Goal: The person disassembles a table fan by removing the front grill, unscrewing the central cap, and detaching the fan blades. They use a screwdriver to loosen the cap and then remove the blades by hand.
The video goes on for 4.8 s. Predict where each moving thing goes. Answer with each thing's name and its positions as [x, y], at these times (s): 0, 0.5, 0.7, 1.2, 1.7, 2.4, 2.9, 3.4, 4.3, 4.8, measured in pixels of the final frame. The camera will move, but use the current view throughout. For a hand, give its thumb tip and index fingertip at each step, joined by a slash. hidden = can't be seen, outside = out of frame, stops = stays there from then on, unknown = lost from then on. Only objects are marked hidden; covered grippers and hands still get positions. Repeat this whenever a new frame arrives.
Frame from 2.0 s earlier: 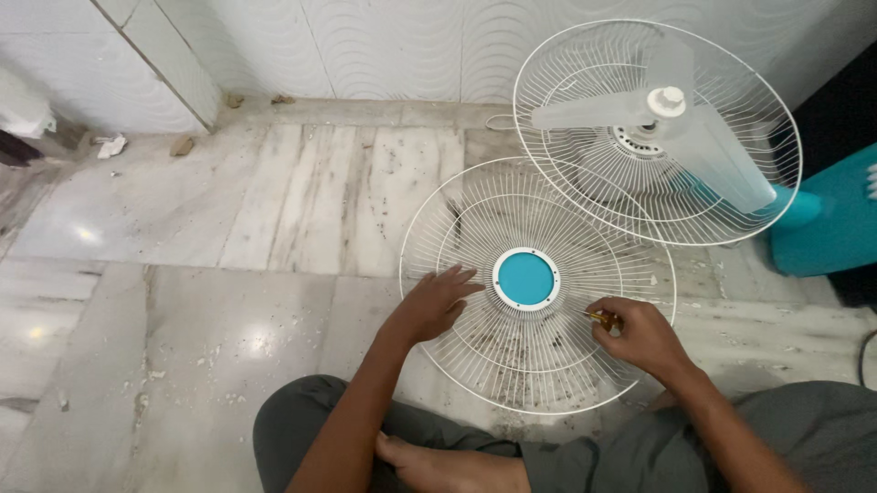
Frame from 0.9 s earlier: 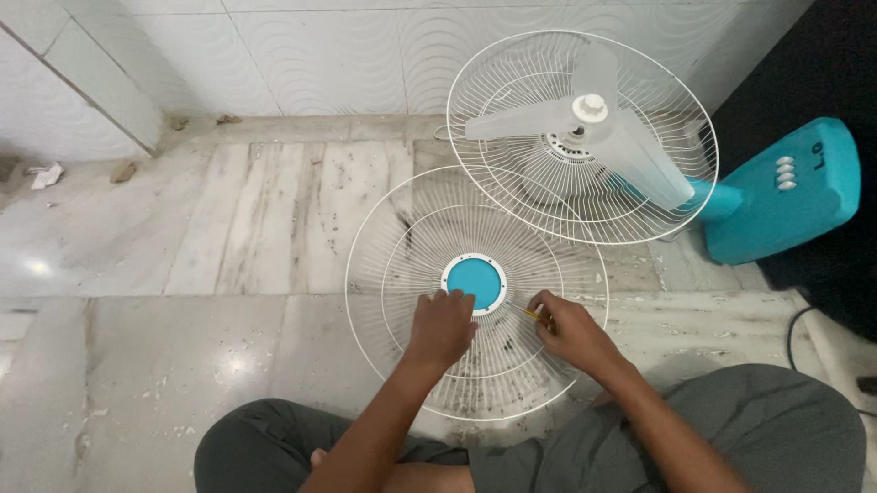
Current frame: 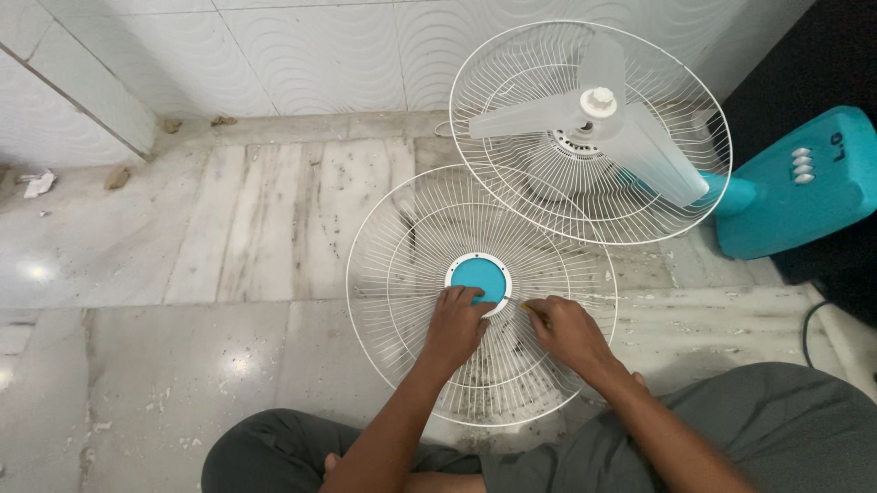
yellow-handled screwdriver: [525, 304] [519, 296] [516, 294] [517, 294] [518, 293] [511, 298] hidden hidden hidden [510, 293]
right hand: [534, 318]/[527, 305] [525, 299]/[522, 296] [525, 294]/[528, 292] [519, 297]/[519, 297] [525, 294]/[535, 290] [530, 302]/[522, 302] [516, 305]/[514, 293] [528, 302]/[522, 289] [515, 307]/[515, 299] [523, 294]/[518, 291]

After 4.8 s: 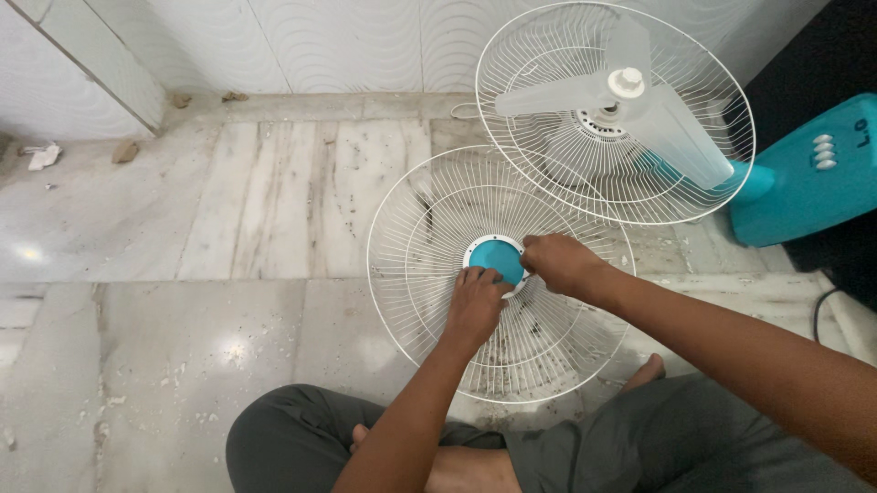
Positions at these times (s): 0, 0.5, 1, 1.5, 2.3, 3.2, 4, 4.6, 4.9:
yellow-handled screwdriver: [528, 273] [533, 276] [531, 273] [531, 274] [527, 275] hidden [590, 278] [581, 282] [581, 286]
left hand: [504, 305]/[513, 288] [503, 304]/[512, 288] [504, 305]/[511, 287] [504, 304]/[512, 288] [504, 306]/[511, 290] [500, 302]/[508, 268] [528, 283]/[529, 271] [516, 282]/[528, 269] [516, 280]/[527, 270]
right hand: [541, 274]/[536, 271] [539, 276]/[555, 276] [554, 276]/[543, 274] [533, 280]/[546, 270] [547, 278]/[535, 273] [545, 279]/[531, 274] [583, 283]/[589, 274] [574, 286]/[581, 278] [572, 290]/[579, 282]

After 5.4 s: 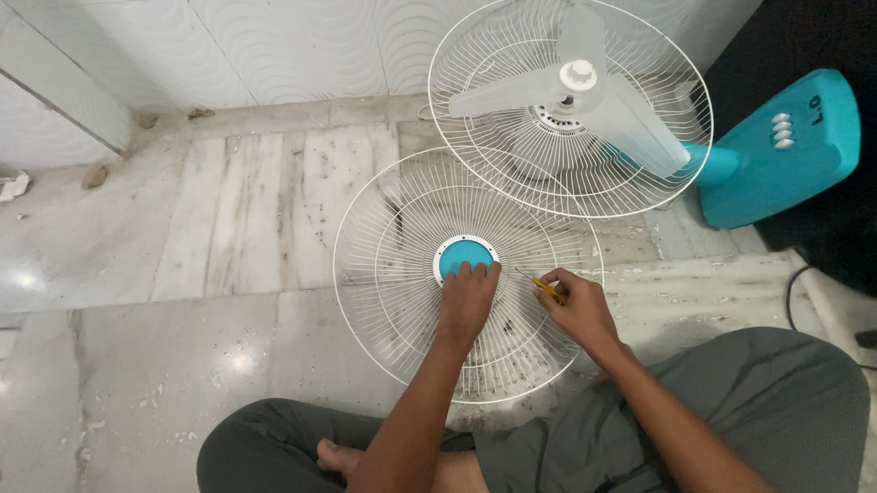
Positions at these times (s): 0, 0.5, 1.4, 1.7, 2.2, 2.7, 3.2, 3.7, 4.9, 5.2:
white wire front grille: [469, 271] [469, 271] [469, 271] [469, 271] [469, 271] [469, 271] [467, 270] [461, 265] [277, 245] [269, 242]
yellow-handled screwdriver: [545, 288] [546, 287] [542, 289] [542, 288] [542, 290] [543, 278] [604, 275] [610, 263] [603, 274] [602, 276]
left hand: [484, 284]/[490, 271] [425, 235]/[421, 243] [275, 257]/[274, 250] [277, 254]/[277, 247] [274, 257]/[274, 248] [328, 239]/[328, 243] [336, 253]/[357, 264] [323, 249]/[348, 262] [154, 308]/[183, 308] [165, 322]/[186, 321]
right hand: [537, 292]/[544, 283] [538, 291]/[544, 280] [533, 296]/[538, 284] [534, 297]/[538, 286] [532, 296]/[538, 284] [536, 284]/[543, 278] [580, 279]/[603, 268] [591, 266]/[591, 259] [576, 273]/[577, 274] [574, 272]/[576, 274]

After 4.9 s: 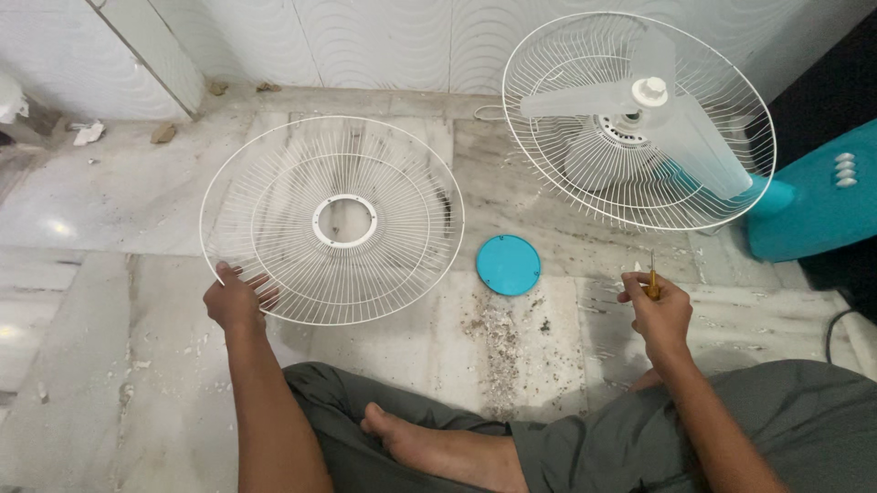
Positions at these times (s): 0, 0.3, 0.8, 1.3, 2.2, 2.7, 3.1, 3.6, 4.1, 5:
round turquoise cap: [508, 264] [508, 264] [508, 264] [504, 260] [496, 244] [399, 204] [301, 223] [319, 227] stops
yellow-handled screwdriver: [654, 281] [652, 282] [591, 281] [548, 264] [555, 248] [549, 251] [545, 258] [597, 256] [724, 274] hidden
left hand: [221, 265]/[243, 269] [224, 281]/[241, 283] [277, 245]/[223, 244] [460, 249]/[460, 240] [466, 235]/[452, 206] [379, 209]/[361, 192] [293, 240]/[269, 233] [298, 241]/[275, 236] [299, 244]/[291, 234] [526, 232]/[516, 219]
right hand: [627, 277]/[626, 279] [625, 276]/[625, 279] [577, 285]/[578, 285] [528, 269]/[542, 278] [522, 262]/[533, 246] [526, 253]/[528, 250] [540, 272]/[543, 250] [594, 268]/[597, 256] [719, 282]/[725, 278] [774, 202]/[738, 208]

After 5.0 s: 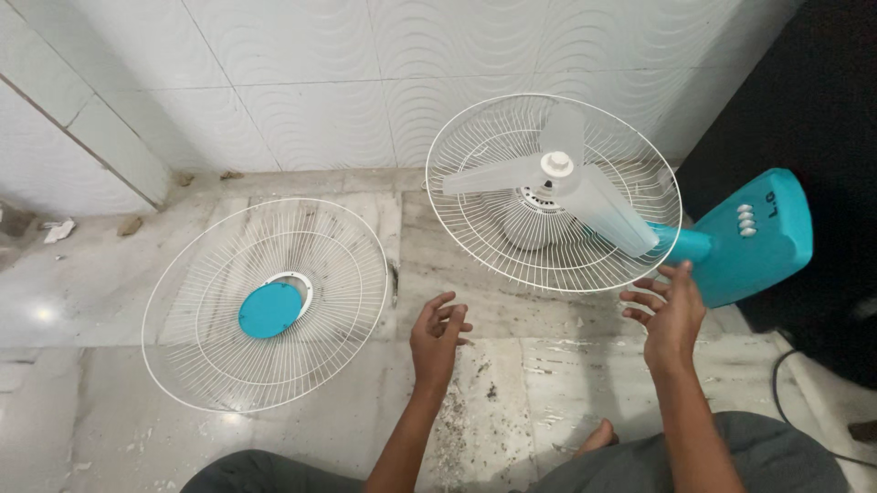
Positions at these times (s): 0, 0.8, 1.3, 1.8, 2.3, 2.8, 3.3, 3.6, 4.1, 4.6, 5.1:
turquoise table fan body with rear grille: [592, 219] [585, 239] [543, 300] stops
translucent three-blade propeller: [556, 177] [556, 177] [489, 283] [494, 282] [492, 282] [493, 280] [492, 278] [494, 280] [490, 285] stops
white blade locking knob: [556, 163] [556, 163] [489, 268] [494, 268] [496, 270] [499, 270] [496, 269] [499, 270] [494, 272] stops
left hand: [460, 308]/[453, 294] [411, 290]/[427, 285] [335, 301]/[359, 270] [348, 309]/[361, 270] [351, 308]/[352, 271] [490, 321]/[463, 270] [495, 345]/[468, 274] [488, 349]/[469, 272] [465, 344]/[467, 267] [458, 347]/[469, 267] [461, 340]/[470, 265]
right hand: [685, 265]/[661, 269] [632, 302]/[638, 276] [626, 357]/[620, 321] [605, 299]/[645, 280] [491, 278]/[504, 257] [494, 282]/[510, 265] [488, 284]/[506, 270] [489, 284]/[505, 271] [488, 294]/[508, 267] [488, 288]/[512, 270] [488, 281]/[514, 271]

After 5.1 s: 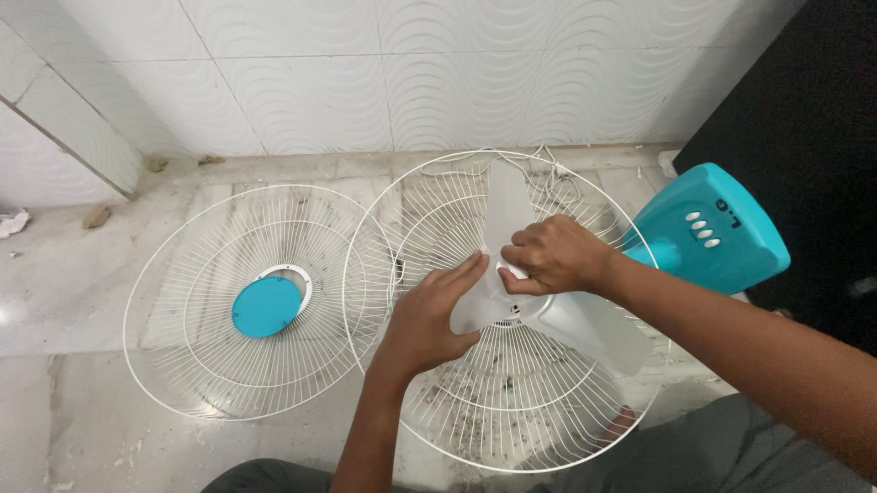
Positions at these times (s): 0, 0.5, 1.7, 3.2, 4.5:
left hand: [476, 336]/[485, 258] [492, 338]/[483, 260] [455, 329]/[486, 248] [498, 331]/[485, 252] [490, 339]/[499, 258]
right hand: [502, 273]/[529, 262] [500, 255]/[535, 271] [503, 265]/[525, 255] [528, 279]/[516, 234] [525, 292]/[522, 257]

